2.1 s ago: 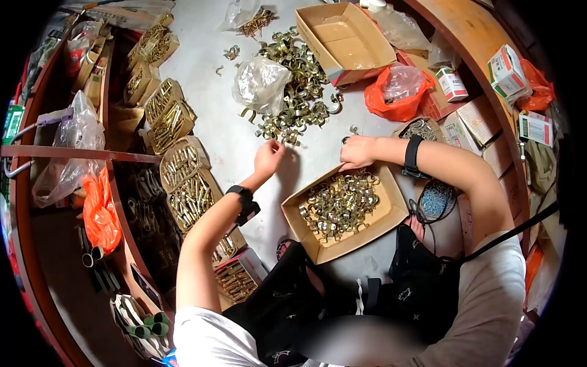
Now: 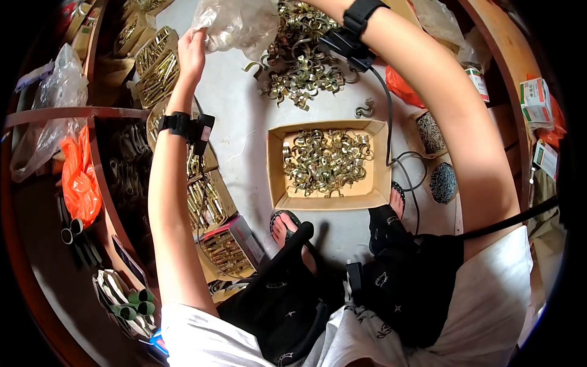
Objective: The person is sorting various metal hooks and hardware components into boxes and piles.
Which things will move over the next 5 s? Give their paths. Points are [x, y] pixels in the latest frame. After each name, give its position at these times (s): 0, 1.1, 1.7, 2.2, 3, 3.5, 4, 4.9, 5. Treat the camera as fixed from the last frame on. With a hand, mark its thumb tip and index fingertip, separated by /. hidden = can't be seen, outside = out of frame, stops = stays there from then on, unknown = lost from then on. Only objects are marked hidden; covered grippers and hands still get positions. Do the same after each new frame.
clear plastic bag: [237, 25] [225, 70] [229, 112] [244, 103] [242, 106] [240, 101] stops
handful of metal clamps: hidden hidden hidden [260, 112] [260, 113] [248, 104] [239, 115] [258, 94] [272, 86]
left hand: [198, 24]/[207, 25] [189, 69]/[200, 65] [205, 110]/[208, 110] [253, 144]/[258, 121] [254, 142]/[265, 128] [246, 134]/[255, 122] [227, 131]/[241, 121] [239, 78]/[255, 69] [257, 73]/[273, 65]
right hand: outside [264, 78]/[244, 37] [263, 116]/[259, 103] [265, 114]/[275, 101] [261, 112]/[271, 100] [242, 95]/[251, 95] [235, 114]/[239, 102] [254, 95]/[256, 88] [273, 85]/[274, 73]

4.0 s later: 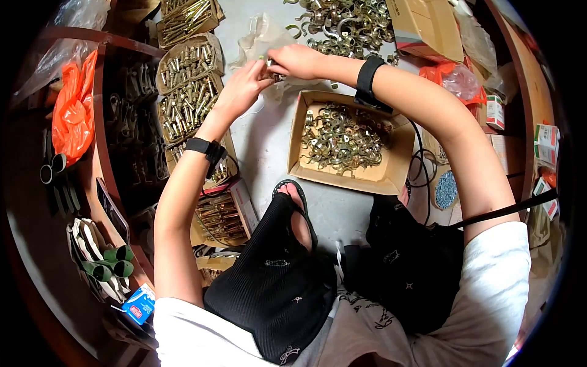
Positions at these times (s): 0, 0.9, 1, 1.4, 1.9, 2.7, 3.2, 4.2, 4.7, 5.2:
clear plastic bag: [266, 55] [266, 55] [266, 55] [266, 55] [266, 55] [266, 55] [266, 55] [266, 55] [266, 55] [282, 66]
handful of metal clamps: [273, 70] [313, 49] [331, 47] [367, 68] [375, 62] [374, 61] [375, 61] [377, 49] [314, 38] [293, 46]
curved metal clamp: [394, 100] [394, 100] [394, 100] [394, 100] [391, 89] [376, 61] [370, 69] [376, 65] hidden hidden
left hand: [257, 83]/[275, 76] [298, 28]/[311, 27] [319, 29]/[331, 28] [354, 45]/[375, 57] [358, 42]/[381, 56] [355, 39]/[374, 59] [357, 44]/[374, 60] [381, 42]/[384, 47] [311, 39]/[311, 33] [270, 63]/[278, 54]
right hand: [269, 68]/[274, 58] [311, 49]/[309, 45] [332, 45]/[331, 36] [410, 87]/[403, 71] [398, 90]/[398, 88] [382, 72]/[382, 62] [381, 75]/[380, 60] [383, 50]/[362, 53] [307, 27]/[295, 33] [294, 29]/[291, 47]

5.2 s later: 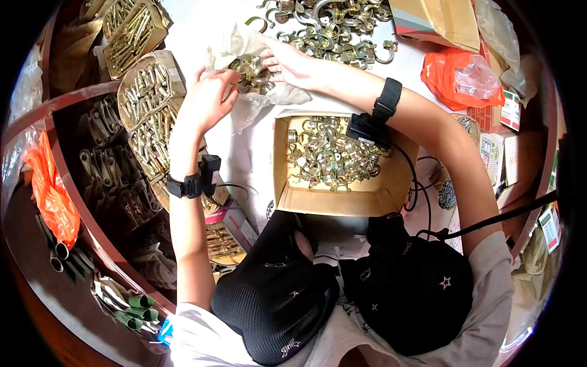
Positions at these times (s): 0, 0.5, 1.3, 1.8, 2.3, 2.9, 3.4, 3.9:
clear plastic bag: [248, 81] [237, 84] [214, 78] stops
handful of metal clamps: [249, 73] [228, 74] stops
large silver pipe clamp: [385, 53] [385, 53] [384, 52] [402, 58] [402, 39] [401, 77] [347, 84] [354, 83]
left hand: [230, 87]/[238, 70] [207, 90]/[208, 86] [315, 98]/[311, 82] [319, 119]/[321, 107] [317, 118]/[314, 110] [333, 117]/[334, 91] [350, 72]/[356, 71] [353, 83]/[359, 82]
right hand: [252, 33]/[255, 52] [240, 61]/[240, 72] [395, 61]/[398, 55] [403, 49]/[399, 51] [392, 36]/[413, 41] [421, 51]/[410, 68] [377, 107]/[377, 98] [390, 98]/[384, 93]

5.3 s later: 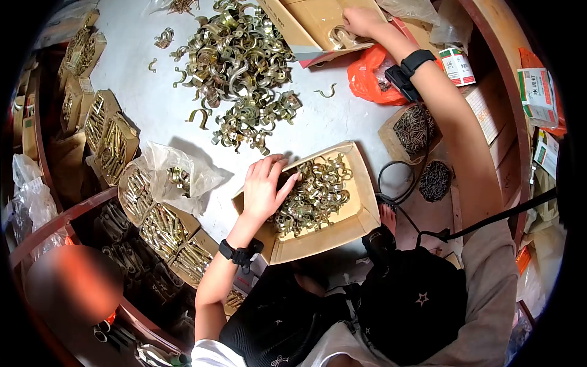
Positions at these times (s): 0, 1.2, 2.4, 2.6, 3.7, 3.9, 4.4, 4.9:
large silver pipe clamp: [341, 37] [331, 45] stops
small metal clamp: [326, 92] [280, 156] hidden hidden hidden hidden hidden hidden
left hand: [294, 173]/[285, 160] [248, 146]/[244, 140] [263, 158]/[256, 150] [259, 156]/[254, 153] [277, 196]/[270, 190] [253, 170]/[247, 167] [244, 164]/[238, 155] [246, 153]/[242, 152]
right hand: [346, 24]/[346, 19] [276, 158]/[273, 147] [281, 139]/[271, 137] [281, 134]/[278, 133] [280, 123]/[278, 109] [279, 125]/[280, 114] [305, 220]/[312, 212] [275, 119]/[270, 112]

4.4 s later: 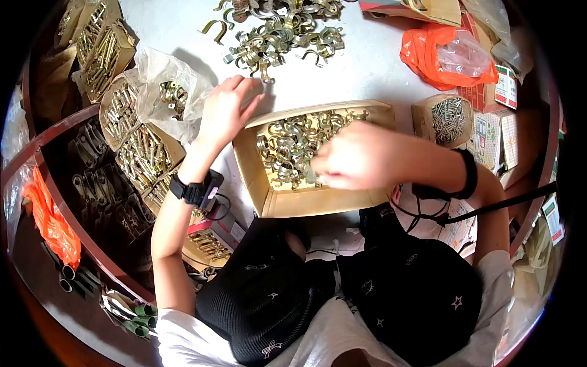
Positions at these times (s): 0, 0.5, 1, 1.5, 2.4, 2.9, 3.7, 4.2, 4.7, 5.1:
large silver pipe clamp: hidden hidden hidden hidden hidden hidden hidden hidden [335, 36] [347, 24]
small brass clamp: [266, 73] [273, 86] [305, 163] hidden hidden hidden hidden hidden hidden hidden
small silver clamp: hidden hidden hidden [257, 64] [275, 62] [309, 165] hidden hidden hidden hidden
small silver clamp: hidden hidden hidden hidden hidden hidden [279, 52] [283, 69] [316, 163] [315, 164]
small gray clamp: hidden hidden hidden hidden hidden hidden hidden hidden [322, 45] [333, 75]
left hand: [261, 91]/[257, 80] [270, 77]/[264, 76] [302, 177]/[293, 173] [258, 64]/[257, 55] [261, 53]/[267, 52] [304, 160]/[304, 151] [268, 62]/[278, 55] [268, 61]/[279, 57] [309, 162]/[310, 156] [308, 165]/[305, 160]
right hand: [326, 177]/[335, 168] [316, 50]/[312, 41] [318, 48]/[311, 42] [339, 155]/[340, 149] [340, 47]/[350, 41] [342, 46]/[345, 49] [335, 156]/[340, 148] [345, 40]/[344, 29] [360, 52]/[347, 42] [372, 42]/[365, 30]

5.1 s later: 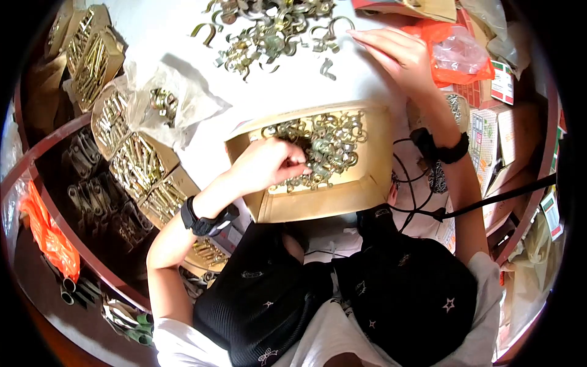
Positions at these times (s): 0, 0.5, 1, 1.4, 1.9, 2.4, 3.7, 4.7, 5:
large silver pipe clamp: [340, 24] [367, 7] [262, 102] hidden hidden hidden hidden hidden hidden
silver saddle clamp: [269, 69] [269, 69] [269, 69] [269, 69] [269, 69] [269, 69] [274, 66] [253, 112] [265, 99]
small gray clamp: [327, 69] [327, 69] [327, 69] [327, 69] [327, 69] [327, 69] [319, 143] hidden hidden
left hand: [303, 170]/[300, 164] [303, 171]/[298, 167] [273, 124]/[253, 100] [188, 105]/[181, 105] [161, 113]/[155, 117] [166, 107]/[157, 106] [266, 70]/[265, 65] [244, 90]/[263, 96] [265, 121]/[263, 90]
right hand: [367, 42]/[359, 30] [395, 39]/[395, 25] [295, 107]/[288, 102] [290, 112]/[277, 96] [298, 111]/[289, 101] [297, 109]/[291, 101] [319, 145]/[315, 138] [283, 100]/[275, 91] [294, 110]/[293, 104]

